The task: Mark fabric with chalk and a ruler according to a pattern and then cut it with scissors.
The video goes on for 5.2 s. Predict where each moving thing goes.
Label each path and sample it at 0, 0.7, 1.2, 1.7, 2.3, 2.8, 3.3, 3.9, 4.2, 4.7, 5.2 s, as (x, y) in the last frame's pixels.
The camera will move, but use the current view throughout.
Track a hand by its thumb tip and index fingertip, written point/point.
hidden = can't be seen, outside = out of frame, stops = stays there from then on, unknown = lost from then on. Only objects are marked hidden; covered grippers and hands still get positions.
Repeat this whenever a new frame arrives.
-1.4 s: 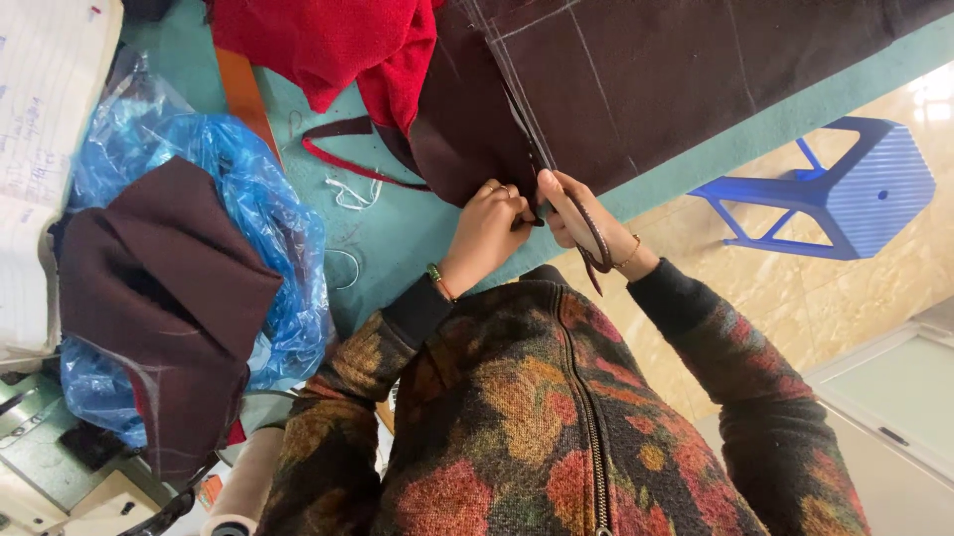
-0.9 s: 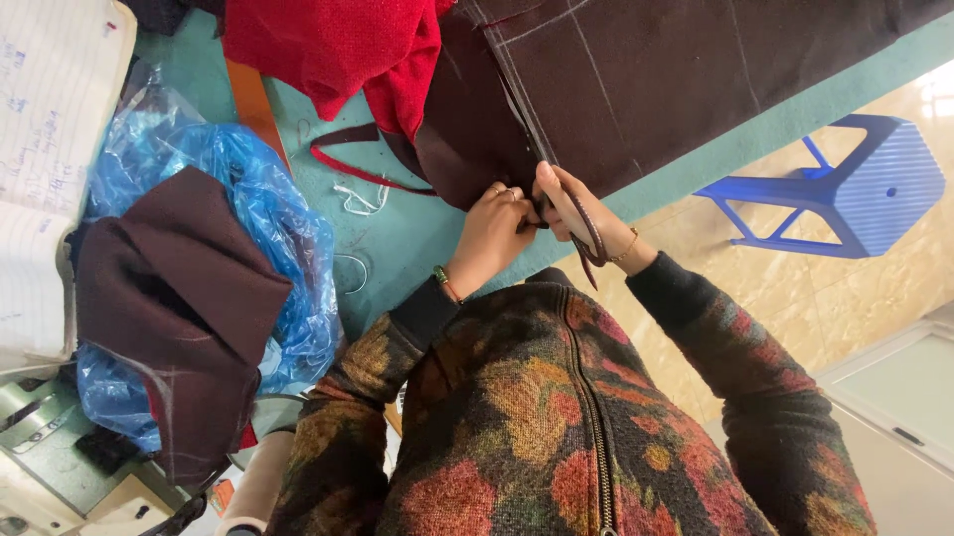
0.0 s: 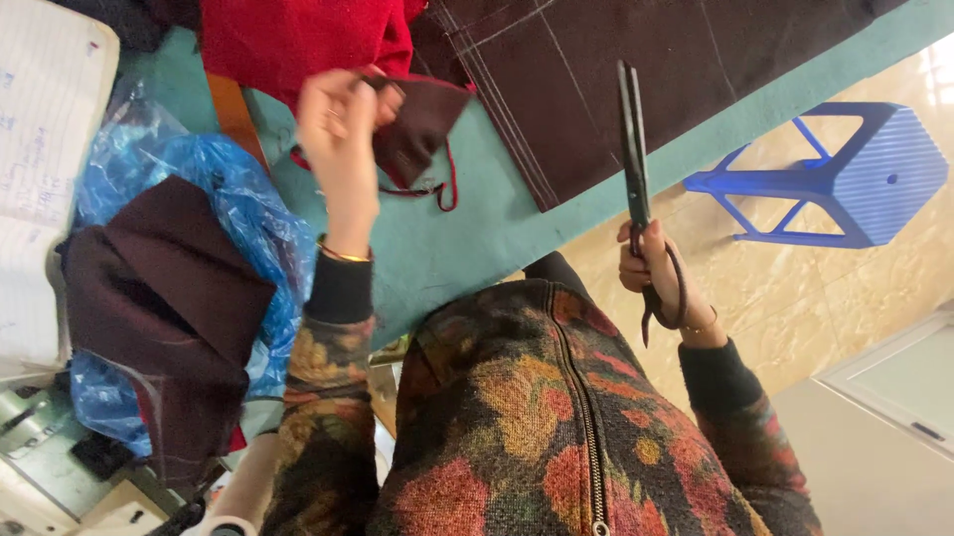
large tailor's scissors: (638, 201) (728, 63) outside outside outside stops
chalk-marked brown bodice panel: (656, 82) (656, 82) (656, 82) (656, 82) (656, 82) (658, 26) (663, 30) (516, 127) (527, 126) (525, 127) (517, 134)
folded brown panel with red lining: (167, 313) (167, 313) (167, 313) (167, 313) (167, 313) (167, 313) (167, 313) (167, 313) (167, 313) (167, 313) (233, 323)
large brown and red fleece fabric: (335, 52) outside outside outside stops
thin red and brown fabric strip: (410, 191) (410, 191) (410, 191) (410, 191) (408, 177) (332, 177) stops
left hand: (370, 90)/(363, 81) (422, 76)/(345, 3) unknown
right hand: (654, 224)/(618, 243) (726, 100)/(706, 123) outside outside outside (841, 15)/outside (814, 42)/outside (738, 30)/outside (686, 49)/(705, 2) (659, 47)/outside (644, 65)/(644, 25)

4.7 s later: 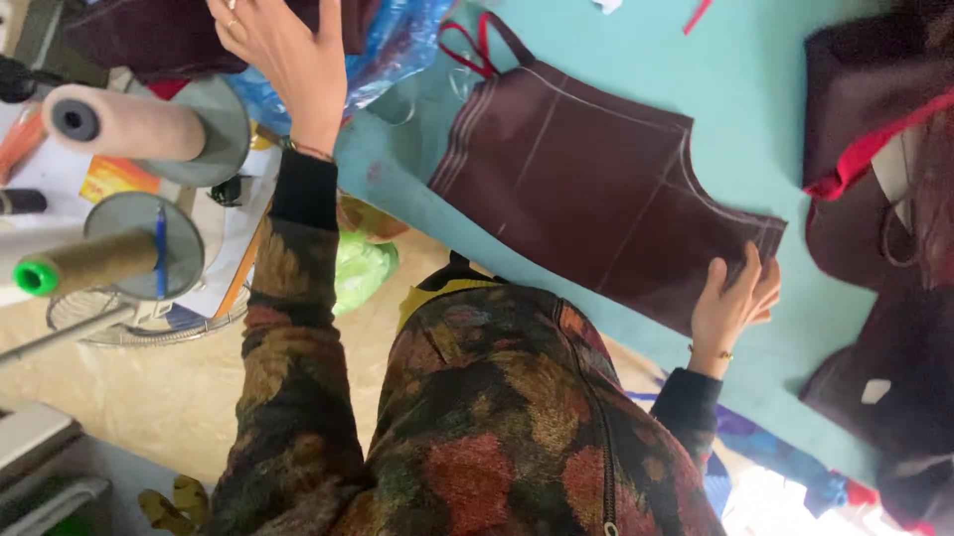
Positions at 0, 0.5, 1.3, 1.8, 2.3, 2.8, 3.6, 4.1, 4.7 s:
folded brown panel with red lining: (179, 33) (259, 29) (416, 83) (543, 127) (650, 191) (682, 269) (574, 209) (590, 206) (619, 224)
left hand: outside (214, 14)/(222, 20) unknown
right hand: (718, 260)/(750, 245) (702, 258)/(728, 239) (686, 233)/(731, 200) (618, 161)/(610, 156) (722, 234)/(724, 217) (779, 303)/(773, 290) (684, 261)/(693, 261) (753, 262)/(773, 252) (754, 278)/(776, 263)

